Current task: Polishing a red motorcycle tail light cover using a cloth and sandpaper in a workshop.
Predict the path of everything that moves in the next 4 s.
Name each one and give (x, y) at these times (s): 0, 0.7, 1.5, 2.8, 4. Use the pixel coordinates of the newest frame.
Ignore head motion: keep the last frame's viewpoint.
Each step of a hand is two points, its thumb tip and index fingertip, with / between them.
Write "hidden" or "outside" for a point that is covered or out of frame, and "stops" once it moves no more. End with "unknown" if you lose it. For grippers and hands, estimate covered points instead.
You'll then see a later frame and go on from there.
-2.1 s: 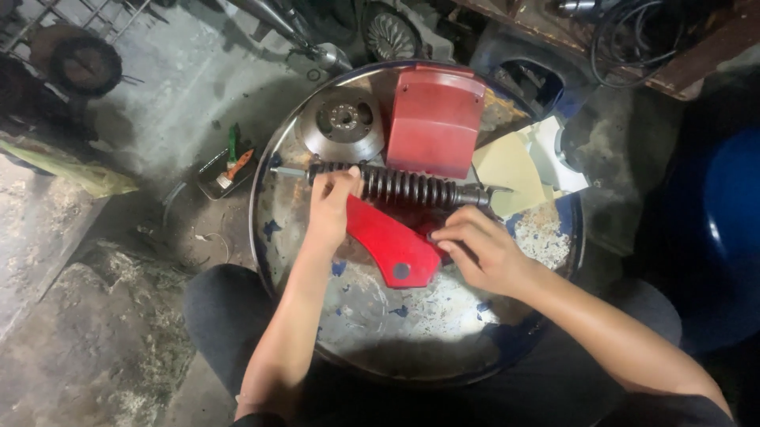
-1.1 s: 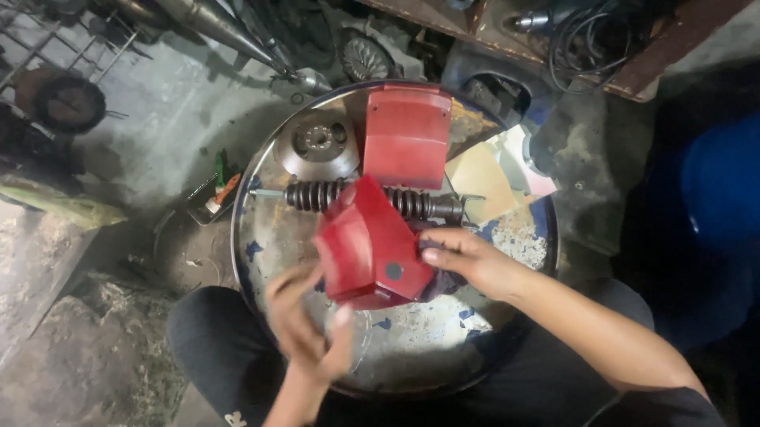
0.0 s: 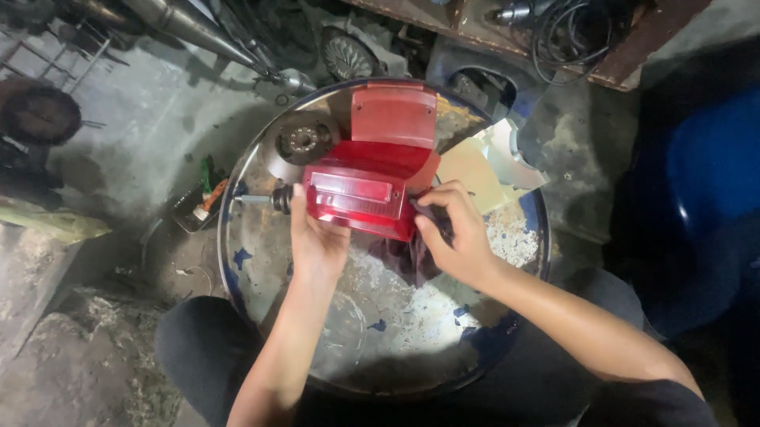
red translucent tail light cover: (366, 190) (358, 200) (359, 201) (362, 208) (367, 210)
left hand: (298, 181)/(318, 176) (295, 197)/(312, 190) (291, 198)/(308, 190) (292, 203)/(313, 196) (291, 205)/(314, 202)
right hand: (417, 216)/(419, 203) (424, 200)/(424, 186) (400, 257)/(396, 246) (431, 204)/(428, 195) (416, 262)/(410, 251)

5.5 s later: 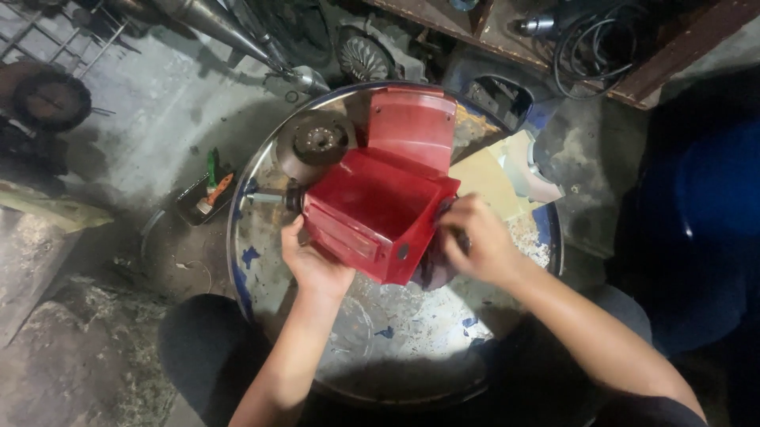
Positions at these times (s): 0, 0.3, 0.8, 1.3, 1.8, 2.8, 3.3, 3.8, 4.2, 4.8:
red translucent tail light cover: (378, 213) (376, 215) (379, 215) (376, 215) (377, 215) (365, 216) stops
dark purple cloth: (437, 255) (443, 254) (430, 252) (441, 254) (425, 251) (421, 258) (436, 256) (434, 247) (434, 254) (422, 251)
right hand: (439, 232)/(437, 220) (457, 206)/(455, 198) (433, 265)/(430, 244) (455, 214)/(452, 205) (424, 261)/(420, 247) (420, 259)/(414, 247) (451, 211)/(454, 207) (418, 289)/(409, 277) (446, 218)/(449, 215) (407, 281)/(406, 274)

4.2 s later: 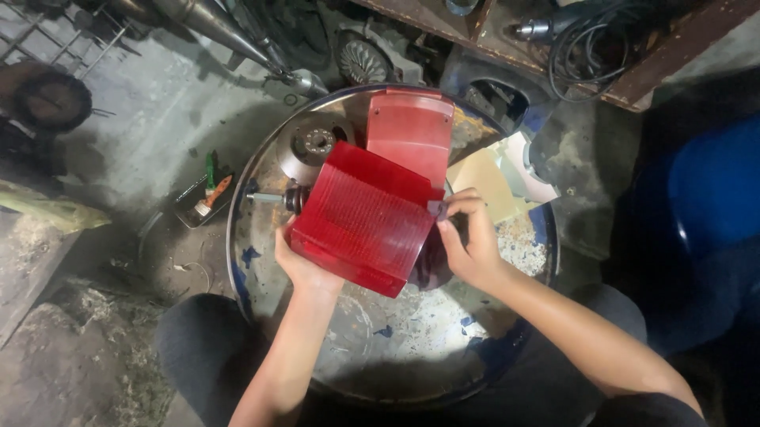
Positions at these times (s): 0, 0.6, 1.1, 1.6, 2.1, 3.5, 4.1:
red translucent tail light cover: (363, 217) (362, 217) (366, 214) (386, 200) (399, 196) (343, 182) (365, 193)
dark purple cloth: (432, 253) (421, 250) (423, 251) (430, 268) (418, 278) (425, 252) (430, 268)
left hand: (291, 214)/(312, 203) (289, 215)/(312, 206) (282, 209)/(315, 197) (318, 203)/(339, 203) (331, 205)/(348, 205) (308, 204)/(292, 176) (316, 200)/(324, 184)
right hand: (444, 218)/(447, 214) (406, 280)/(405, 274) (410, 282)/(411, 277) (457, 184)/(461, 174) (469, 227)/(469, 221) (434, 211)/(435, 207) (437, 227)/(435, 222)

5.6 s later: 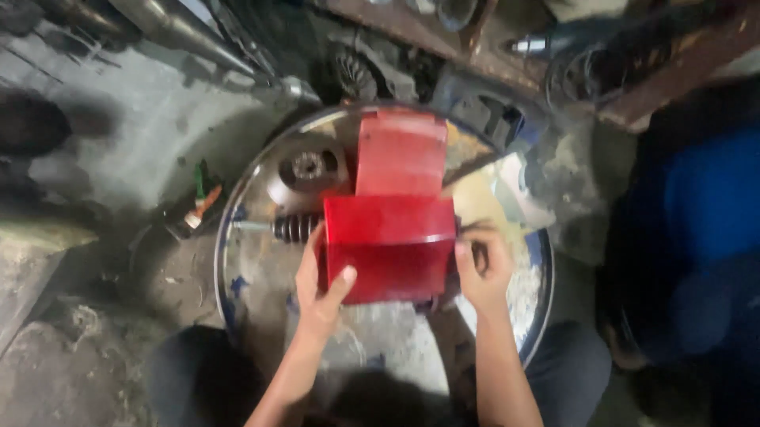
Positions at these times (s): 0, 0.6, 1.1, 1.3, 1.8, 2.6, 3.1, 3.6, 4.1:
red translucent tail light cover: (388, 247) (374, 252) (366, 241) (376, 252) (365, 239) (349, 218) (356, 242) (361, 225) (349, 241)
dark purple cloth: (449, 282) (440, 290) (426, 313) (442, 315) (433, 315) (416, 303) (415, 306) (439, 306) (409, 300)
left hand: (354, 268)/(327, 225) (341, 255)/(328, 220) (329, 241)/(330, 218) (337, 253)/(335, 227) (320, 236)/(321, 218) (293, 230)/(299, 212) (330, 265)/(302, 215) (345, 276)/(319, 261) (341, 284)/(322, 261)
right hand: (462, 242)/(461, 237) (449, 214)/(450, 212) (424, 264)/(423, 257) (443, 247)/(443, 243) (434, 256)/(428, 255) (427, 278)/(424, 271) (413, 259)/(411, 260) (368, 294)/(369, 294) (402, 245)/(403, 242)

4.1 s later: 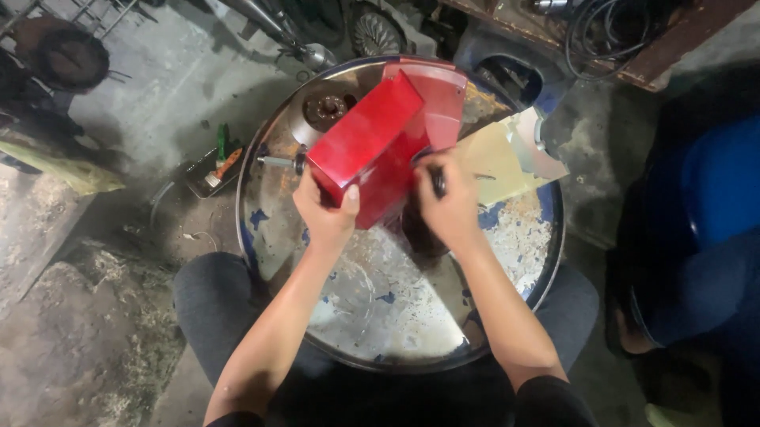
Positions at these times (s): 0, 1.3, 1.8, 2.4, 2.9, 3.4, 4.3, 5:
red translucent tail light cover: (369, 148) (384, 149) (391, 157) (400, 161) (401, 166) (404, 172) (409, 180) (406, 183)
dark purple cloth: (422, 219) (428, 217) (414, 220) (418, 214) (420, 212) (435, 229) (435, 196) (435, 195)
left hand: (359, 187)/(341, 171) (332, 150)/(345, 156) (335, 157)/(348, 165) (341, 152)/(355, 171) (344, 146)/(359, 173) (347, 152)/(355, 186) (357, 158)/(360, 193) (342, 168)/(365, 193)
right hand: (418, 165)/(420, 161) (443, 153)/(442, 149) (414, 175)/(416, 173) (397, 195)/(399, 192) (401, 192)/(402, 188) (453, 156)/(451, 154) (423, 182)/(426, 180) (424, 182)/(421, 177)

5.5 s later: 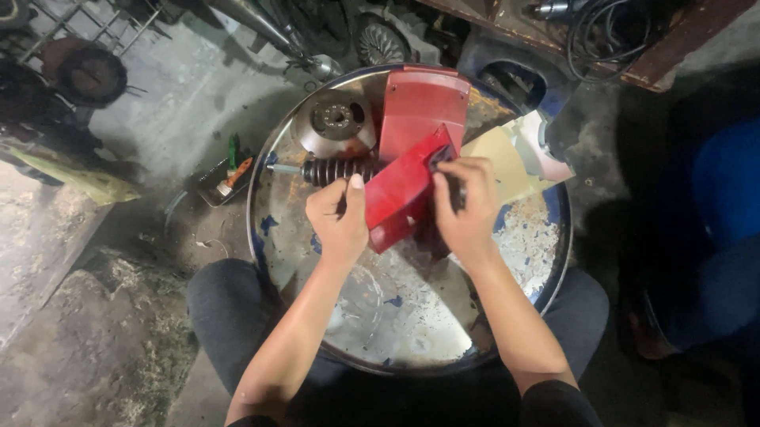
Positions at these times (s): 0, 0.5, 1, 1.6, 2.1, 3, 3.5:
red translucent tail light cover: (405, 187) (412, 164) (416, 158) (412, 167) (421, 172) (415, 180) (408, 181)
dark purple cloth: (437, 204) (413, 203) (398, 196) (430, 199) (440, 218) (444, 194) (446, 208)
left hand: (356, 177)/(354, 218) (361, 176)/(369, 201) (356, 175)/(372, 193) (361, 170)/(368, 204) (371, 179)/(377, 211) (364, 185)/(378, 209) (349, 188)/(364, 209)
right hand: (438, 171)/(439, 164) (407, 197)/(405, 192) (393, 206)/(390, 203) (422, 178)/(422, 169) (459, 157)/(457, 147) (439, 165)/(446, 146) (459, 159)/(462, 146)

